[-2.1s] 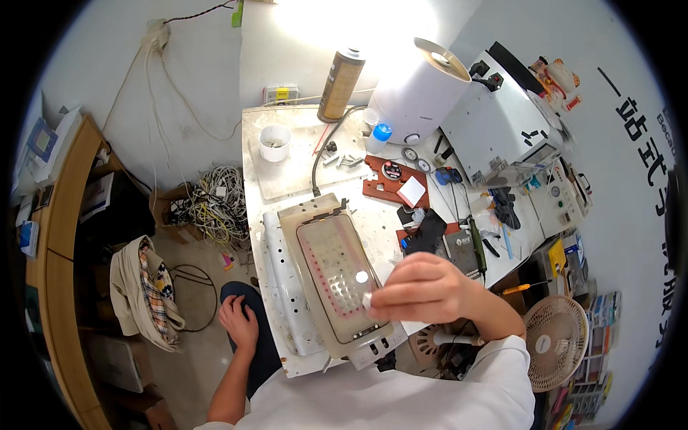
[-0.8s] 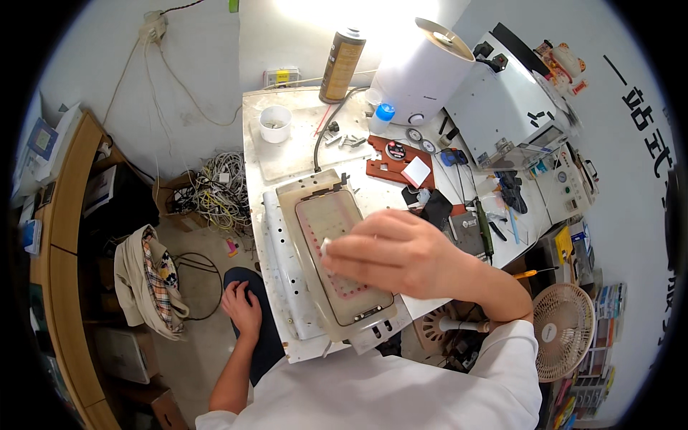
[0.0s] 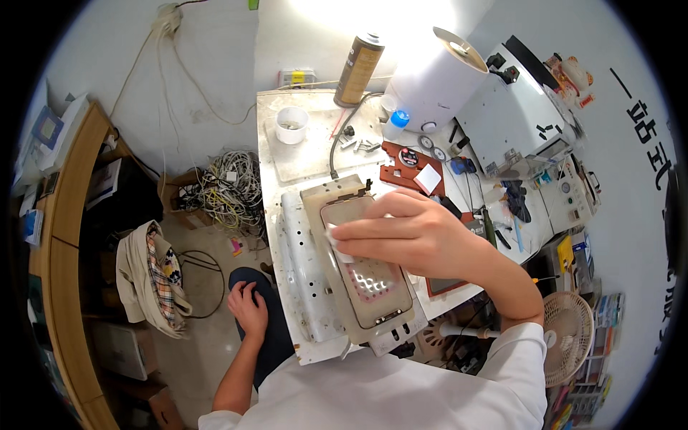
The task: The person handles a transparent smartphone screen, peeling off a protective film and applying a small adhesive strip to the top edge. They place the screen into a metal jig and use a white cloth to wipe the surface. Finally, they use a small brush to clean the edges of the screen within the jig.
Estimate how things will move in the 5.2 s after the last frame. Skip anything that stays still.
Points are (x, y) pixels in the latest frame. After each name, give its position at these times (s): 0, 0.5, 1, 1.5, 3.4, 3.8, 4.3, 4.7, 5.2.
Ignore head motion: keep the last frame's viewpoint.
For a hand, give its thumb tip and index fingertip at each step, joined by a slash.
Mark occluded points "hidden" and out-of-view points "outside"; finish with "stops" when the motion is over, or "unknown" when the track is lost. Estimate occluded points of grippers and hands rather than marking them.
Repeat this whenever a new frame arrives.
small white cloth: (337, 243) (330, 225) (332, 240) (327, 233) (347, 295) (352, 302) (438, 230) (378, 194) (371, 217)
right hand: (378, 258)/(348, 243) (370, 249)/(348, 232) (374, 259)/(343, 243) (365, 253)/(339, 236) (394, 316)/(368, 308) (391, 316)/(365, 308) (450, 222)/(435, 214) (385, 203)/(384, 193) (387, 234)/(383, 223)

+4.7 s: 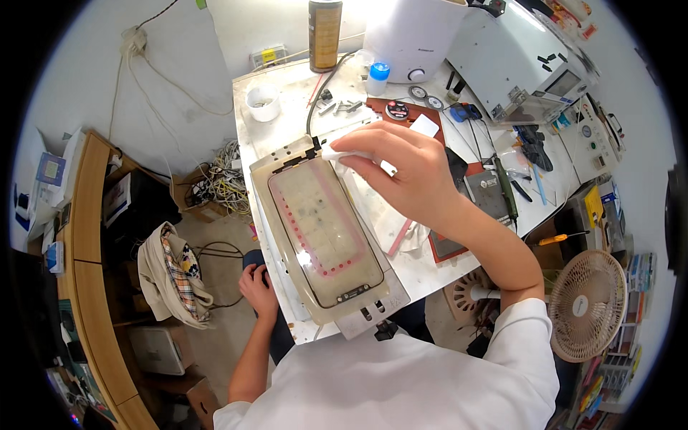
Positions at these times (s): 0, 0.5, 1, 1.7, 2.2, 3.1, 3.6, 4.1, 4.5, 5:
small white cloth: (335, 153) (330, 179) (327, 177) (363, 256) (346, 219) (391, 267) (400, 258) (355, 291) (331, 296) (346, 291)
left hand: (266, 275)/(262, 268) (268, 277)/(260, 268) (251, 270)/(240, 254) (289, 353)/(304, 272) (292, 354)/(303, 270) unknown
right hand: (346, 161)/(341, 150) (356, 196)/(340, 184) (353, 183)/(335, 172) (392, 266)/(382, 263) (381, 225)/(365, 216) (421, 283)/(402, 282) (431, 271)/(412, 265) (386, 309)/(357, 304) (370, 311)/(339, 303) (385, 303)/(358, 300)

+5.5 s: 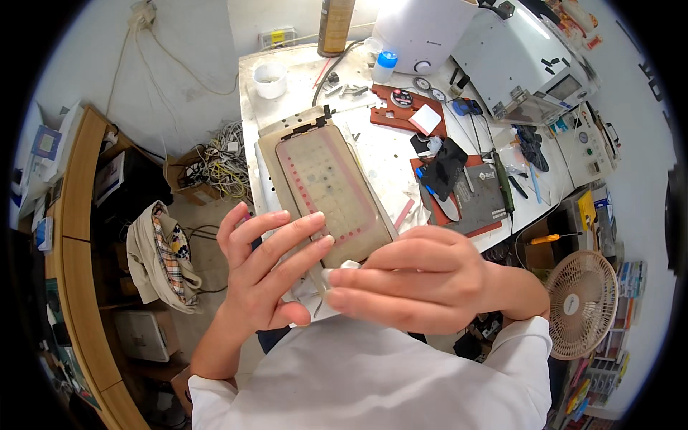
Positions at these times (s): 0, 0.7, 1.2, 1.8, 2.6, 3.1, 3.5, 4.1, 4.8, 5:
small white cloth: (340, 272) (361, 273) (409, 241) (415, 228) (378, 236) (400, 234) (402, 271) (444, 190) (483, 181) (483, 181)
left hand: (314, 329)/(323, 242) (312, 331)/(324, 243) (310, 329)/(321, 245) (300, 327)/(312, 247) (299, 325)/(309, 247) (300, 326)/(310, 247) (303, 321)/(311, 246) (304, 322)/(309, 245) (184, 194)/(185, 168) (170, 236)/(188, 218)
right hand: (376, 289)/(352, 280) (403, 284)/(378, 273) (429, 256)/(411, 242) (429, 248)/(419, 238) (411, 256)/(399, 252) (418, 251)/(408, 244) (387, 265)/(387, 252) (426, 196)/(432, 184) (476, 227)/(473, 213) (497, 254)/(495, 237)

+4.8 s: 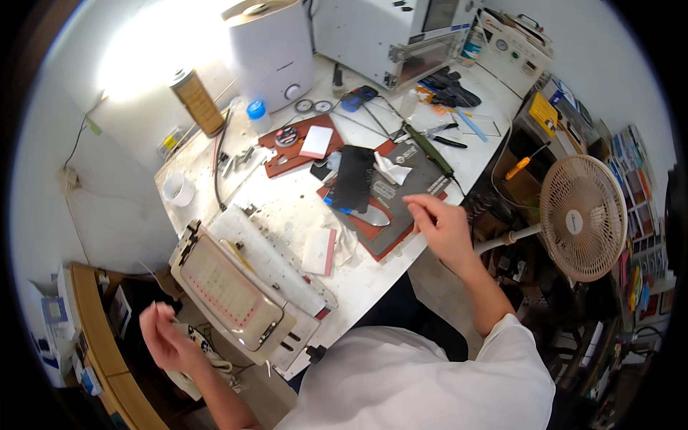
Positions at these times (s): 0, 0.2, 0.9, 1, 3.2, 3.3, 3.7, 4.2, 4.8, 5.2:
metal jig plate with transparent phone screen: (239, 296) (239, 296) (239, 296) (239, 296) (239, 296) (239, 296) (239, 296) (238, 299) (241, 266) (236, 261)
thin black-handled tool: hidden hidden hidden hidden hidden hidden hidden (359, 359) (358, 210) (314, 171)
left hand: (158, 320)/(150, 301) (168, 349)/(176, 330) (336, 328)/(321, 303) (356, 331)/(345, 305) (345, 397)/(350, 387) (331, 397)/(335, 388) (244, 347)/(242, 345) (204, 363)/(192, 359) (188, 360)/(173, 341) (243, 335)/(217, 260)
right hand: (418, 213)/(409, 201) (457, 225)/(444, 212) (538, 392)/(551, 379) (545, 409)/(560, 399) outside unknown

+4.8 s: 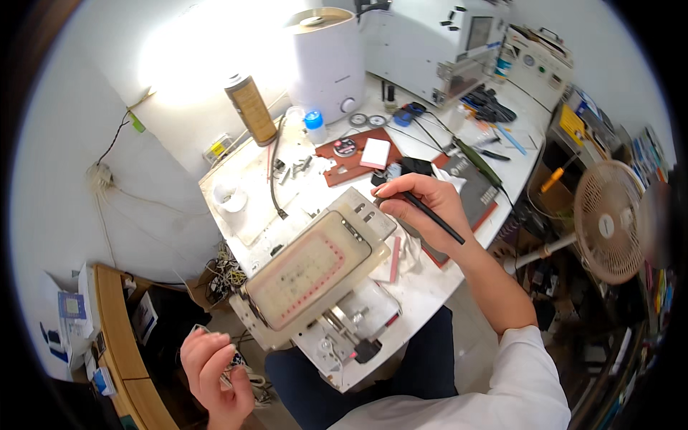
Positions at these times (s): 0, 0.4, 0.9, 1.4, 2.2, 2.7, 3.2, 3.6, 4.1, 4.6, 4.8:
metal jig plate with transparent phone screen: (310, 269) (308, 256) (304, 233) (307, 215) (306, 214) (304, 212) (314, 271) (301, 273) (306, 223) (303, 214) (302, 213)
thin black-handled tool: (428, 213) (383, 177) (428, 212) (418, 234) (414, 249) (417, 246) (436, 204) (426, 221) (417, 234) (417, 239) (419, 240)
left hand: (242, 369)/(226, 349) (326, 335)/(294, 258) (350, 323)/(319, 245) (365, 321)/(330, 245) (363, 327)/(334, 250) (361, 323)/(329, 251) (341, 377)/(313, 361) (349, 367)/(319, 348) (354, 368)/(324, 279) (368, 333)/(329, 257) (369, 330)/(330, 255)
right hand: (383, 210)/(378, 197) (341, 186)/(332, 175) (387, 205)/(368, 184) (375, 238)/(369, 220) (374, 251)/(372, 234) (373, 248)/(368, 228) (402, 192)/(400, 179) (374, 211)/(379, 200) (375, 246)/(373, 218) (368, 246)/(368, 223) (370, 245)/(370, 225)

